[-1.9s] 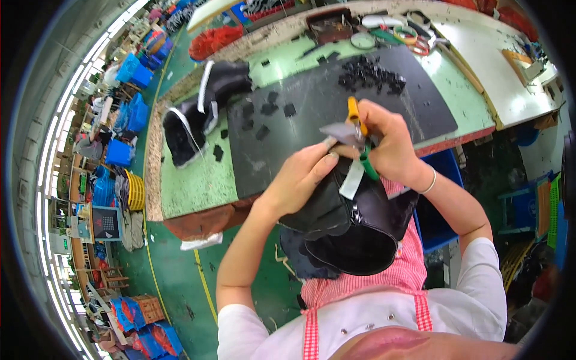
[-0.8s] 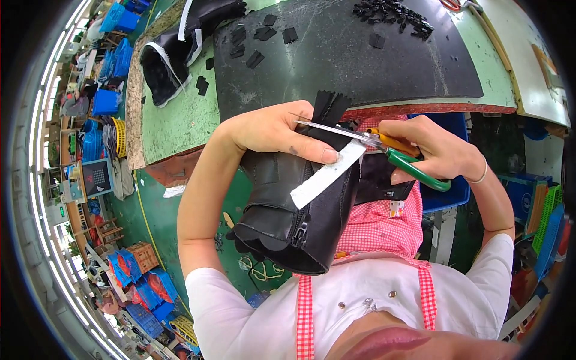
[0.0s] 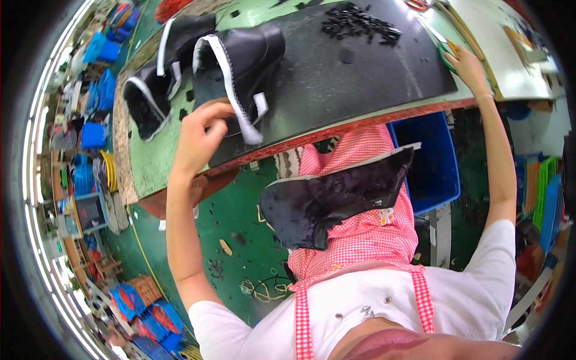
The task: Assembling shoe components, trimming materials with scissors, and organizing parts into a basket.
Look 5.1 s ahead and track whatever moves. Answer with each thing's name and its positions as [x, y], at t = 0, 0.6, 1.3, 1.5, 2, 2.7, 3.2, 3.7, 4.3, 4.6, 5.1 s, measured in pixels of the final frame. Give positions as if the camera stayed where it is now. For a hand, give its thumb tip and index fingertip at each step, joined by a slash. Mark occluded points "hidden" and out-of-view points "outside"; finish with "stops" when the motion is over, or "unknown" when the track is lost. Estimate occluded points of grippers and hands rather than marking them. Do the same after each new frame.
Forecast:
scissors with green and yellow handles: [443, 45] [451, 64] stops
black boot upper with white trim: [239, 72] [107, 140] [142, 137] stops
black boot upper with white trim: [333, 198] [322, 204] [320, 193] [327, 207] [332, 219] [336, 212] [338, 195] [340, 206] [340, 203] [347, 205] [340, 199]
left hand: [225, 111]/[223, 107] [117, 115]/[111, 110] [285, 203]/[273, 173] [317, 198]/[315, 176] [303, 223]/[298, 220] [315, 207]/[319, 198] [277, 242]/[300, 222] [303, 193]/[302, 175] [323, 201]/[310, 197] [320, 194]/[322, 177] [318, 184]/[318, 179]
right hand: [450, 53]/[459, 51] [345, 182]/[339, 167] [344, 179]/[340, 152] [345, 201]/[339, 180] [356, 213]/[349, 204] [361, 200]/[352, 192] [339, 228]/[331, 208] [327, 214]/[331, 215] [337, 202]/[342, 213] [368, 49]/[363, 44] [352, 34]/[347, 28]

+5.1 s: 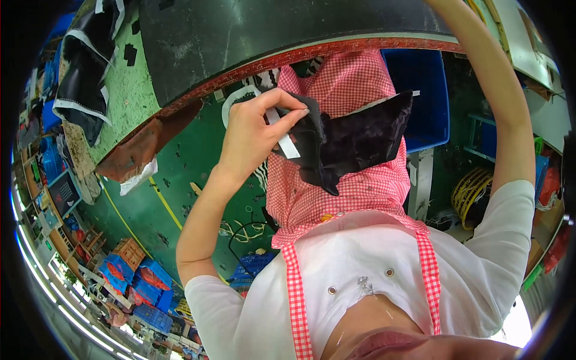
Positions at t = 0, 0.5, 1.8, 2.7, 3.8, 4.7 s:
black boot upper with white trim: [333, 139] [322, 143] [332, 140] [316, 156] [326, 156] [322, 158]
small black zipper slider: hidden [327, 112] hidden hidden [321, 137] hidden
left hand: [299, 119]/[297, 112] [299, 124]/[300, 118] [300, 138]/[301, 135] [289, 148]/[291, 143] [311, 143]/[313, 133] [312, 137]/[314, 133]
right hand: outside [332, 98]/[320, 95] [374, 124]/[379, 119] [324, 128]/[311, 126] [333, 145]/[332, 134] [329, 149]/[322, 140]

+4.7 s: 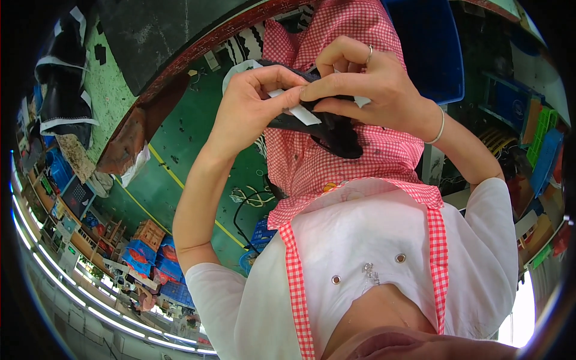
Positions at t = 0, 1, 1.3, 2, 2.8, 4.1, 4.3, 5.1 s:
black boot upper with white trim: [320, 117] outside outside [206, 4] [240, 55] [226, 43] [253, 60] [327, 119]
left hand: [306, 93]/[309, 88] [231, 40]/[235, 8] [205, 18]/[196, 13] [231, 68]/[240, 40] [164, 75]/[203, 32] [168, 102]/[190, 42] [195, 98]/[203, 61] [303, 102]/[300, 88]
right hand: [327, 106]/[316, 96] [308, 24]/[347, 7] [240, 3]/outside outside [253, 27]/outside [325, 48]/[363, 29] outside outside

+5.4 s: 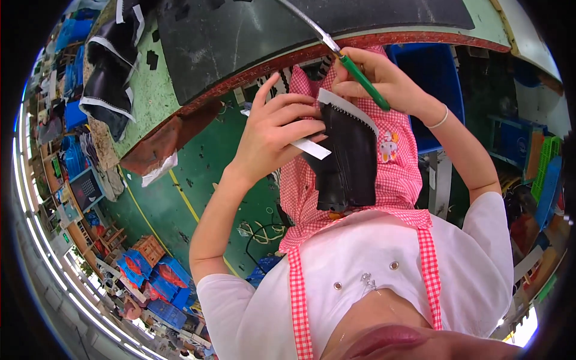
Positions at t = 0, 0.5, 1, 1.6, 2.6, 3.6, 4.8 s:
scissors with green and yellow handles: [338, 52] [326, 87] [339, 116] [422, 65] outside outside outside
black boot upper with white trim: [106, 97] [106, 97] [106, 97] [106, 97] [106, 97] [98, 156] [187, 120]
black boot upper with white trim: [344, 155] [336, 161] [331, 168] [282, 222] outside [114, 58] [130, 84]
black boot upper with white trim: [113, 49] [113, 49] [113, 49] [113, 49] [113, 49] [113, 49] [139, 115]
black boot upper with white trim: [129, 11] [129, 11] [129, 11] [129, 11] [129, 11] [129, 11] [116, 49]
left hand: [320, 138]/[320, 127] [310, 134]/[319, 125] [315, 117]/[314, 109] [330, 182]/[320, 167] outside [107, 137]/[116, 134] [134, 86]/[162, 85]
right hand: [341, 92]/[343, 81] [338, 128]/[334, 96] [334, 131]/[345, 111] [387, 116]/[382, 103] outside [117, 49]/[104, 36] [128, 6]/[117, 25]

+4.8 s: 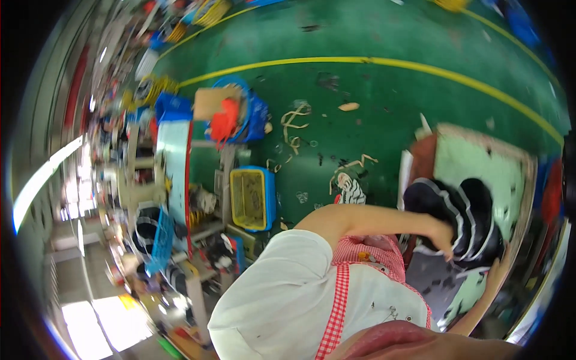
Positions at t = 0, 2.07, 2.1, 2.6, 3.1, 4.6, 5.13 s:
black boot upper with white trim: [427, 205] [145, 233] [148, 234] [149, 241] hidden hidden hidden
black boot upper with white trim: [475, 214] [142, 246] [145, 248] [152, 249] hidden hidden hidden
black boot upper with white trim: [452, 214] [139, 236] [142, 237] [151, 247] hidden hidden hidden
black boot upper with white trim: [489, 245] [128, 249] [132, 251] [148, 256] hidden hidden hidden
round yellow basket of black shoe pieces: hidden [240, 316] [240, 316] [240, 316] [240, 316] [264, 289] [275, 287]
left hand: [446, 261]/[441, 248] [120, 230]/[129, 226] [124, 230]/[134, 227] [155, 244]/[152, 239] [286, 272]/[291, 270] [285, 272]/[284, 271] [302, 304]/[309, 304]
right hand: [499, 262]/[508, 241] [121, 235]/[121, 246] [126, 236]/[126, 245] [142, 235]/[144, 234] [158, 281]/[161, 282] [272, 279]/[275, 277] [253, 255]/[256, 251]

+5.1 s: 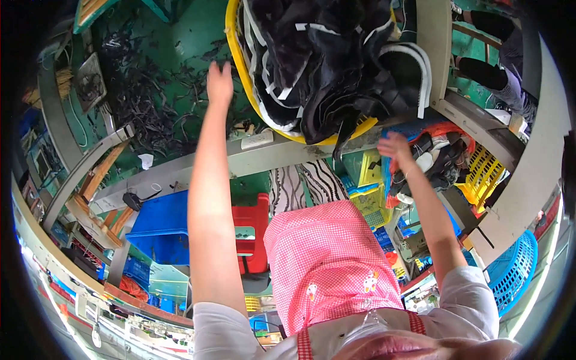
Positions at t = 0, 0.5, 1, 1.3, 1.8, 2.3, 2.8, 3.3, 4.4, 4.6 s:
round yellow basket of black shoe pieces: [315, 58] [320, 83] [252, 112] [256, 199] [248, 280] [283, 323] [317, 299] [317, 290] [302, 304] [298, 305]
left hand: [219, 68]/[206, 67] [241, 43]/[224, 36] [179, 157]/[181, 159] [248, 252]/[243, 248] [312, 281]/[303, 276] [360, 289]/[351, 288] [401, 261]/[397, 257] [404, 259]/[403, 247] [382, 274]/[382, 264] [374, 272]/[374, 262]
right hand: [378, 133]/[373, 134] [399, 85]/[400, 86] [396, 36]/[395, 35] [430, 24]/[396, 16] [47, 144]/[74, 137] unknown

